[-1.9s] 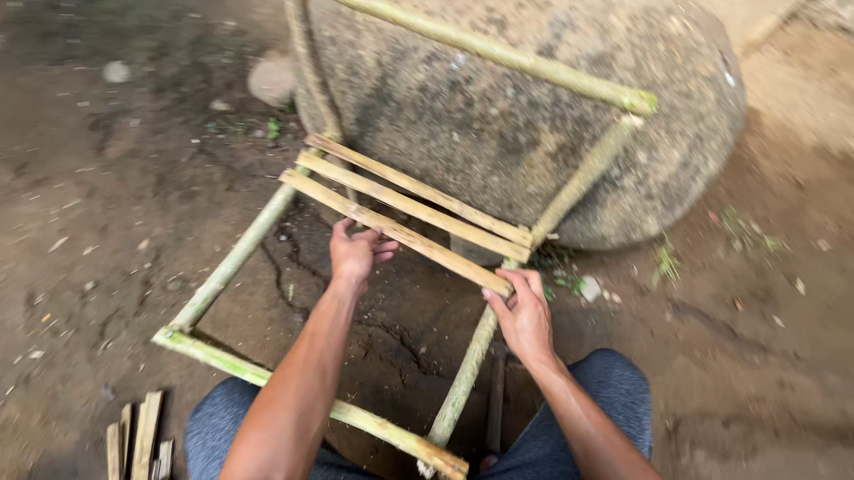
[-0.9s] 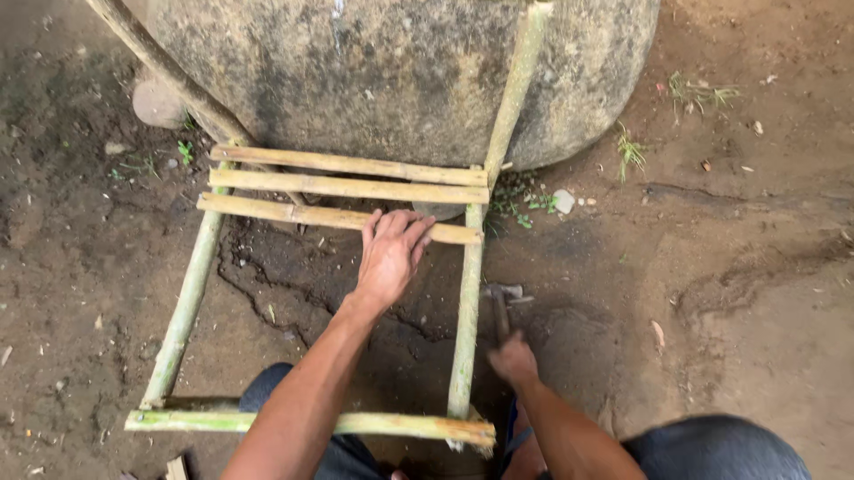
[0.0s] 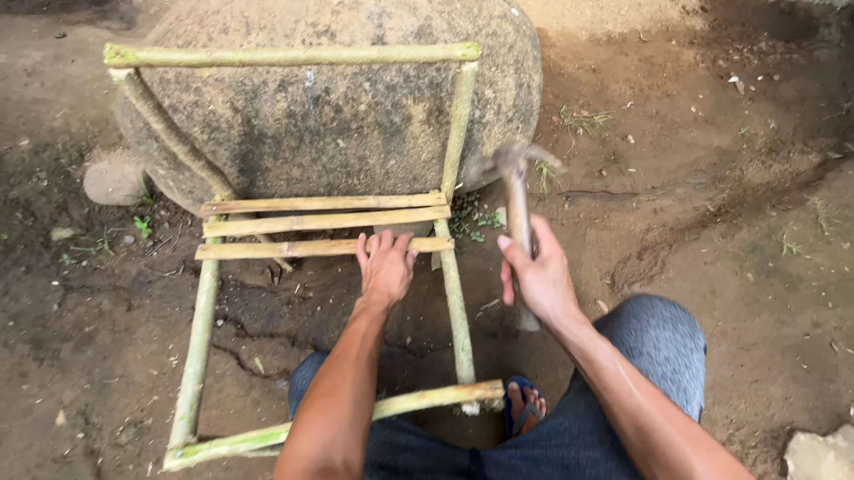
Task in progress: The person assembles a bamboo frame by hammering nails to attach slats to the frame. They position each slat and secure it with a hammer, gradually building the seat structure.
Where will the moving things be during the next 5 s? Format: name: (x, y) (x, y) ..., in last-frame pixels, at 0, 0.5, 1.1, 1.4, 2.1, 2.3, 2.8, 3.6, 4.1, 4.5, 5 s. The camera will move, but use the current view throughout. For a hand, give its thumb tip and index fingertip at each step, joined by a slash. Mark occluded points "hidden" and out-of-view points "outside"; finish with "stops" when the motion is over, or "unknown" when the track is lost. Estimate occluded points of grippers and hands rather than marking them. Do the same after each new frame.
claw hammer: (519, 229) (499, 269) (495, 267) (485, 279) (504, 244) (500, 237) (501, 227) (495, 242) (489, 238) (480, 244) (493, 248)
right hand: (506, 244)/(508, 233) (482, 259)/(488, 260) (479, 259)/(483, 258) (469, 270)/(477, 259) (491, 231)/(492, 231) (486, 223)/(489, 226) (489, 214)/(494, 204) (481, 228)/(485, 226) (473, 224)/(477, 219) (466, 229)/(472, 232) (479, 240)/(480, 248)

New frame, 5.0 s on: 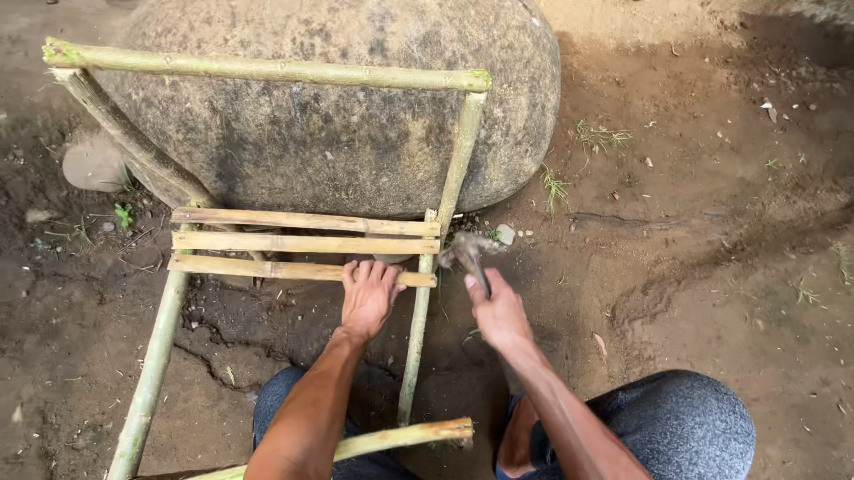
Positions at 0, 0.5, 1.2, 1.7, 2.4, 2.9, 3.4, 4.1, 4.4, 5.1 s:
bamboo chair frame: (307, 232) (309, 240) (311, 245) (308, 246) (311, 241) (307, 241) (315, 247) (310, 247) (308, 249) (306, 257)
claw hammer: (486, 289) (467, 336) (459, 299) (455, 303) (458, 306) (453, 310) (459, 296) (472, 312) (472, 380) (464, 371)
left hand: (402, 288)/(398, 272) (401, 283)/(396, 267) (405, 292)/(402, 272) (418, 340)/(412, 331) (418, 365)/(413, 361) (421, 365)/(422, 360) (434, 362)/(432, 362) (434, 357)/(433, 360) (439, 359)/(435, 355) outside/(444, 461)
right hand: (470, 280)/(472, 286) (444, 317)/(457, 312) (447, 280)/(457, 275) (442, 282)/(457, 277) (444, 289)/(459, 284) (441, 290)/(453, 285) (446, 274)/(458, 265) (455, 293)/(470, 284) (444, 348)/(458, 344) (441, 356)/(452, 344)

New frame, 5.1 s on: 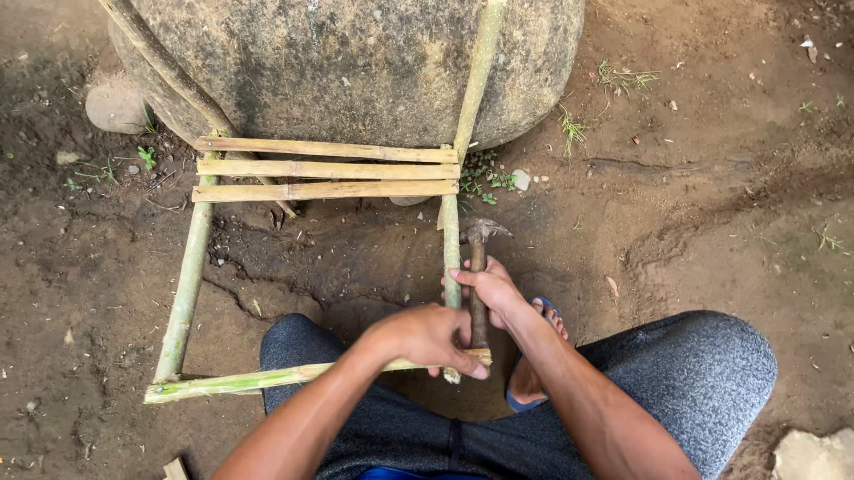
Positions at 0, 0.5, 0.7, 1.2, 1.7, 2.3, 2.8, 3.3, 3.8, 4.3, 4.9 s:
bamboo chair frame: (328, 160) (318, 168) (322, 167) (316, 167) (329, 164) (357, 172) (361, 182) stops
flat bamboo slat: (326, 191) (317, 196) (317, 197) (315, 197) (327, 193) (349, 199) (355, 208) stops
claw hammer: (478, 287) (476, 296) (477, 301) (477, 300) (467, 292) (468, 302) (492, 297) (516, 350) (502, 347) (508, 356) (506, 357)
left hand: (480, 377)/(458, 354) (477, 370)/(455, 371) (471, 390)/(456, 373) (466, 389)/(450, 358) (471, 377)/(453, 332) (441, 336)/(430, 346) (448, 336)/(456, 338) (448, 335)/(467, 346) (450, 336)/(471, 341) (449, 329)/(468, 334) (446, 329)/(462, 339)
right hand: (456, 271)/(467, 262) (454, 273)/(462, 272) (455, 273)/(454, 273) (460, 274)/(451, 274) (460, 267)/(445, 270) (457, 269)/(443, 275) (485, 288)/(485, 273) (490, 370)/(491, 334) (482, 366)/(477, 343) (489, 361)/(482, 334) (490, 359)/(480, 337)

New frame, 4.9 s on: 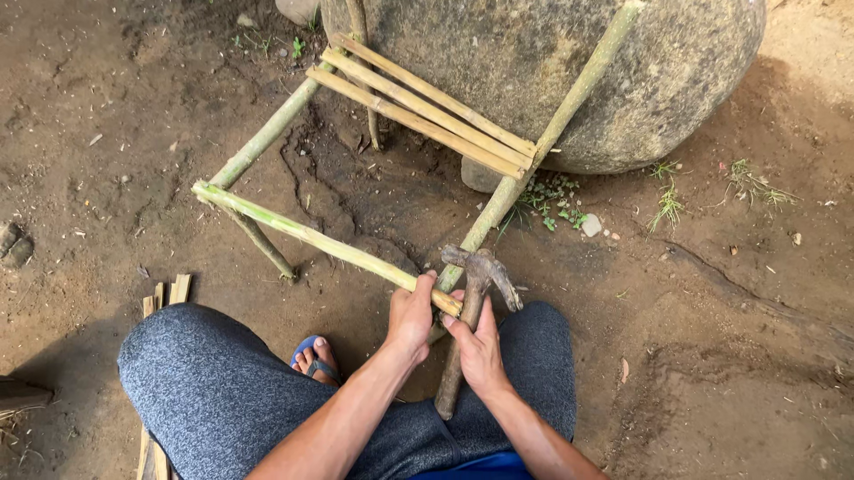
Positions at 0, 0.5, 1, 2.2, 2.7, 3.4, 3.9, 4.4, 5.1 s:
bamboo chair frame: (430, 103) (429, 99) (430, 99) (430, 97) (414, 91) (408, 88) (417, 95) stops
flat bamboo slat: (415, 123) (414, 120) (412, 119) (415, 118) (401, 112) (396, 109) (401, 115) stops
claw hammer: (466, 327) (465, 329) (465, 327) (475, 331) (466, 335) (461, 336) (483, 367) (466, 403) (476, 372)
left hand: (430, 273)/(440, 292) (452, 291)/(434, 279) (456, 296)/(429, 278) (429, 281)/(438, 280) (428, 276)/(433, 278) (456, 297)/(439, 270) (453, 292)/(442, 270) (455, 294)/(445, 274) (449, 290)/(442, 272)
right hand: (451, 319)/(455, 297) (450, 319)/(458, 294) (453, 318)/(459, 293) (456, 318)/(464, 300) (447, 324)/(458, 303) (445, 322)/(461, 293) (480, 339)/(481, 330) (495, 372)/(469, 373) (502, 333)/(478, 338)

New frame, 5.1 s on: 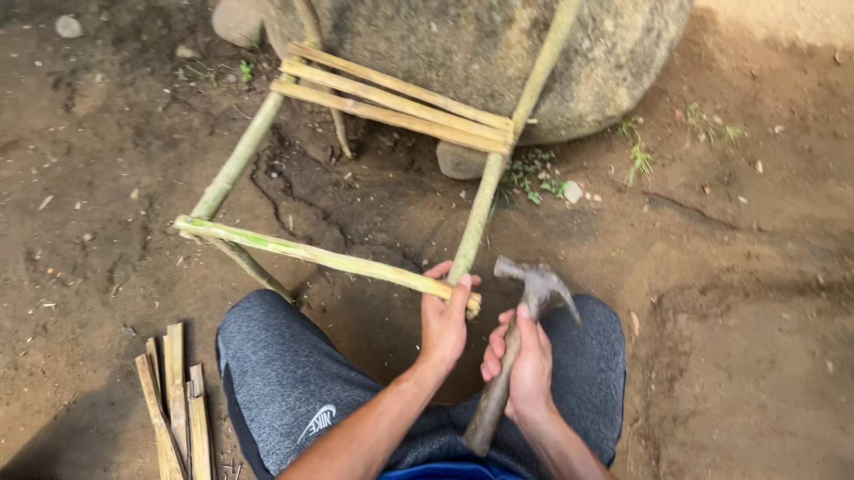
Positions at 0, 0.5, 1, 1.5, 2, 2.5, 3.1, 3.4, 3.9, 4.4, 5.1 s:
claw hammer: (511, 352) (493, 372) (506, 302) (404, 282) (368, 266) (373, 273) (375, 266) (417, 270) (468, 281) (461, 284) (399, 310)
left hand: (465, 279)/(453, 264) (463, 281)/(454, 266) (447, 279)/(449, 268) (263, 256)/(259, 252) (225, 232)/(186, 217) (221, 234)/(181, 218) (220, 250)/(155, 225) (273, 259)/(244, 225) (405, 258)/(394, 249) (396, 264)/(393, 245) (376, 285)/(372, 270)
right hand: (529, 309)/(505, 320) (504, 329)/(478, 345) (481, 286)/(489, 272) (391, 288)/(403, 255) (340, 263)/(358, 246) (344, 272)/(364, 255) (352, 269)/(361, 251) (388, 272)/(396, 253) (444, 271)/(446, 262) (435, 289)/(440, 272) (383, 306)/(376, 278)

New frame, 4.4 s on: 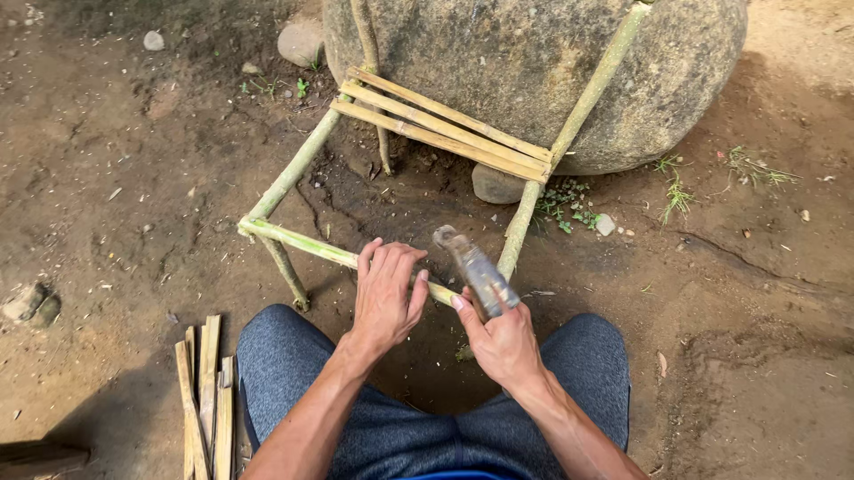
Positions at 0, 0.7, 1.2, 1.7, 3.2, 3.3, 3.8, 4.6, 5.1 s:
bamboo chair frame: (446, 121) (444, 121) (408, 113) stops
flat bamboo slat: (438, 141) (433, 139) (404, 135) stops
claw hammer: (486, 299) (423, 317) (347, 366) (302, 372) (264, 393) (264, 393) (264, 393) (273, 385) (267, 386)
narrow bamboo slat: hidden hidden hidden hidden (197, 356) (191, 359) (248, 350) (271, 362) (253, 361)
left hand: (424, 273)/(423, 254) (403, 291)/(401, 277) (306, 338)/(309, 335) (236, 351)/(245, 354) (187, 360)/(210, 349) (205, 361)/(223, 355) (208, 450)/(180, 450) (302, 407)/(298, 409) (217, 418)/(200, 416)
right hand: (460, 301)/(466, 285) (408, 311)/(404, 284) (331, 365)/(325, 348) (273, 369)/(285, 356) (271, 393)/(269, 404) (266, 414)/(269, 414) (283, 423)/(291, 421) (329, 391)/(328, 362) (303, 373)/(324, 372)

